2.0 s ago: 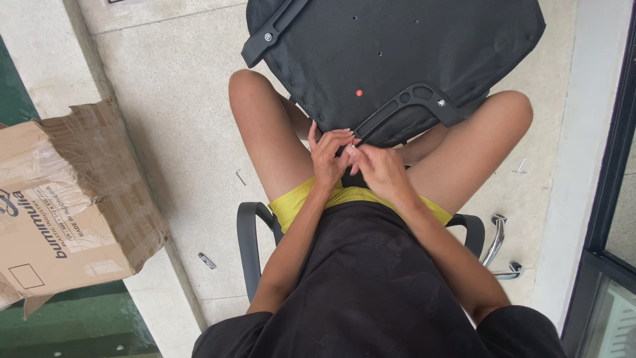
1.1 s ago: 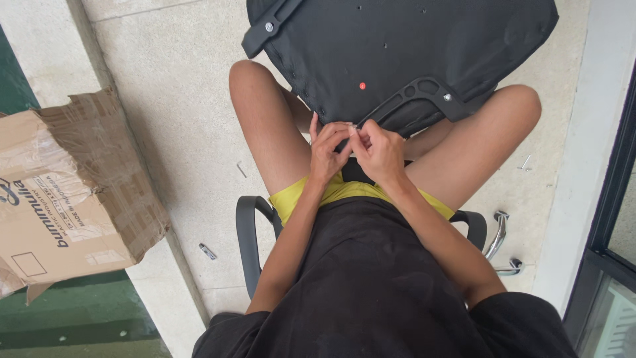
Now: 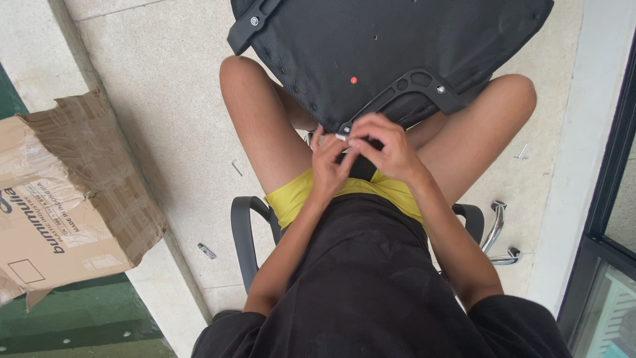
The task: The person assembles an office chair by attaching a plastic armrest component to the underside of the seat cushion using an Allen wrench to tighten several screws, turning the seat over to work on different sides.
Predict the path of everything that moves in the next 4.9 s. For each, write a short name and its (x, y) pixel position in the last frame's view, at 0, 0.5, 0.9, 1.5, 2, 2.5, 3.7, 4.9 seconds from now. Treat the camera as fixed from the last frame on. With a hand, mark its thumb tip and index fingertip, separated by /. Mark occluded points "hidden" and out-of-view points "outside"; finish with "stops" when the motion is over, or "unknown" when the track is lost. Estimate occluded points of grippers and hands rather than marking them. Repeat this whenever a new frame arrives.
left hand: (359, 148)/(356, 149) (353, 156)/(355, 167) (349, 154)/(351, 167) (353, 153)/(350, 167) (346, 154)/(338, 165) (321, 129)/(316, 135) (336, 149)/(330, 162) (328, 138)/(321, 145)

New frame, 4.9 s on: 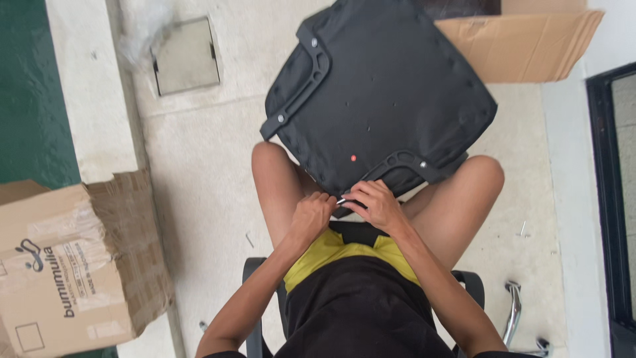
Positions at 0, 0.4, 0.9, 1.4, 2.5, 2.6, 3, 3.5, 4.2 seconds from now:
silver Allen wrench: (342, 201) (339, 182) (372, 192) (347, 206) (343, 178) (353, 173) (373, 198) (349, 204) (343, 193)
left hand: (335, 204)/(329, 210) (347, 185)/(335, 191) (368, 198)/(365, 196) (350, 216)/(343, 217) (352, 179)/(342, 188) (359, 178)/(348, 183) (372, 207)/(366, 207) (357, 213)/(347, 220) (333, 193)/(332, 195)
right hand: (345, 203)/(346, 199) (346, 194)/(352, 199) (374, 203)/(373, 196) (348, 226)/(349, 228) (347, 196)/(352, 198) (352, 197)/(357, 197) (377, 205)/(376, 203) (353, 224)/(358, 228) (347, 199)/(349, 196)

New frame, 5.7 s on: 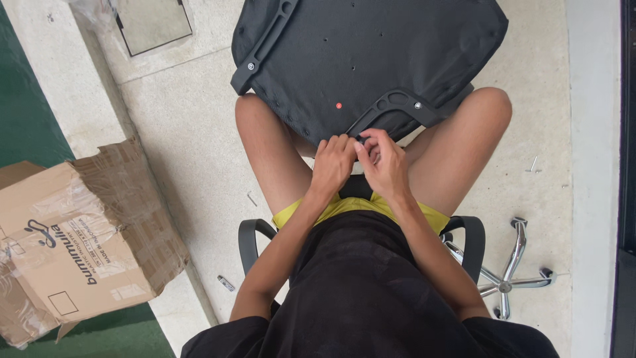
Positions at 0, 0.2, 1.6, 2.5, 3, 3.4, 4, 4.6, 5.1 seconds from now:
silver Allen wrench: (357, 142) hidden (329, 154) (328, 142) (328, 142) (327, 135) (339, 135) (340, 157) (333, 174)
black chair seat cushion: (366, 38) (366, 50) (354, 95) (364, 30) stops
left hand: (356, 149)/(349, 152) (358, 143)/(348, 153) (333, 143)/(335, 156) (329, 136)/(324, 147) (330, 136)/(327, 142) (334, 140)/(327, 143) (343, 144)/(337, 139) (342, 161)/(332, 147) (339, 153)/(329, 155)
right hand: (357, 148)/(361, 139) (419, 304)/(430, 298) (392, 271)/(391, 295) (341, 150)/(340, 152) (338, 152)/(339, 152) (340, 153)/(340, 152) (338, 134)/(337, 124) (344, 164)/(353, 179) (329, 164)/(321, 174)

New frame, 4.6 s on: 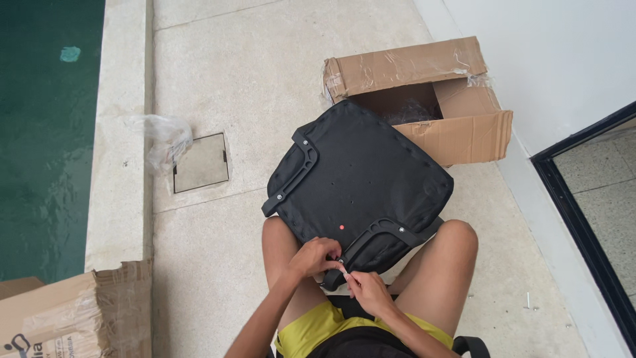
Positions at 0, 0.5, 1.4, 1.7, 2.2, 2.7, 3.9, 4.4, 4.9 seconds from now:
silver Allen wrench: (343, 267) (336, 284) (370, 269) (400, 241) (407, 231) (406, 231) (394, 237) (394, 234) (396, 212)
left hand: (345, 269)/(336, 259) (342, 264)/(334, 267) (369, 254)/(366, 256) (391, 233)/(394, 240) (387, 231)/(385, 232) (386, 233)/(385, 233) (397, 227)/(396, 227) (387, 243)/(390, 236) (394, 208)/(389, 207)
right hand: (346, 274)/(354, 289) (334, 274)/(326, 285) (371, 261)/(369, 265) (404, 249)/(400, 249) (414, 233)/(412, 235) (415, 234)/(413, 236) (392, 236)/(382, 241) (395, 234)/(409, 232) (396, 222)/(406, 234)

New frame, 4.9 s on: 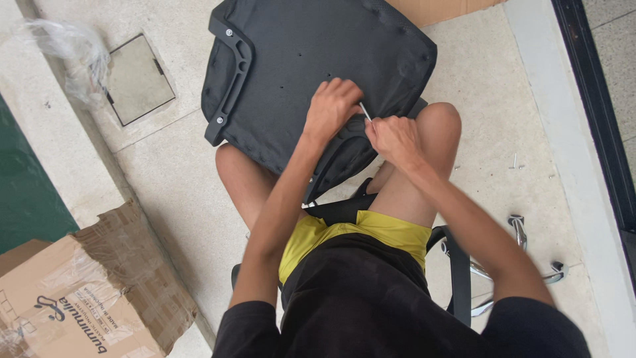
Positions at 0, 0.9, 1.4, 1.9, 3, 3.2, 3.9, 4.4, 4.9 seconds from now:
silver Allen wrench: (365, 111) (396, 137) (364, 142) (360, 136) (395, 138) (376, 141) (360, 130) (366, 131) (366, 129)
left hand: (361, 108)/(354, 107) (390, 138)/(388, 141) (360, 164)/(363, 146) (352, 148)/(353, 143) (390, 143)/(386, 146) (382, 157)/(375, 155) (357, 145)/(366, 140) (355, 144)/(366, 137) (356, 136)/(360, 134)
right hand: (366, 123)/(381, 135) (395, 141)/(397, 143) (359, 151)/(358, 160) (362, 144)/(372, 134) (396, 142)/(398, 139) (387, 152)/(389, 152) (382, 138)/(380, 124) (380, 129)/(375, 120) (373, 128)/(371, 125)

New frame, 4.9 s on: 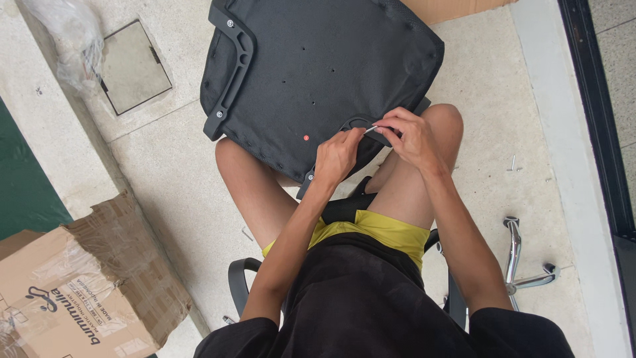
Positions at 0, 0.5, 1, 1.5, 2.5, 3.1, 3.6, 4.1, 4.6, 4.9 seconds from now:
silver Allen wrench: (370, 129) (371, 132) (369, 128) (371, 130) (367, 120) (396, 108) (375, 114) (364, 121) stops
left hand: (359, 136)/(364, 134) (360, 138)/(365, 136) (357, 133)/(361, 133) (361, 134)/(362, 138) (364, 116)/(358, 123) (391, 114)/(384, 112) (373, 109)/(374, 106) (363, 118)/(364, 117) (369, 115)/(362, 119) (376, 114)/(372, 119)
right hand: (377, 128)/(375, 125) (379, 127)/(379, 128) (382, 132)/(377, 124) (380, 127)/(377, 126) (369, 125)/(380, 123) (390, 126)/(391, 113) (385, 127)/(382, 122) (381, 127)/(380, 127) (380, 129)/(384, 130) (378, 126)/(386, 129)

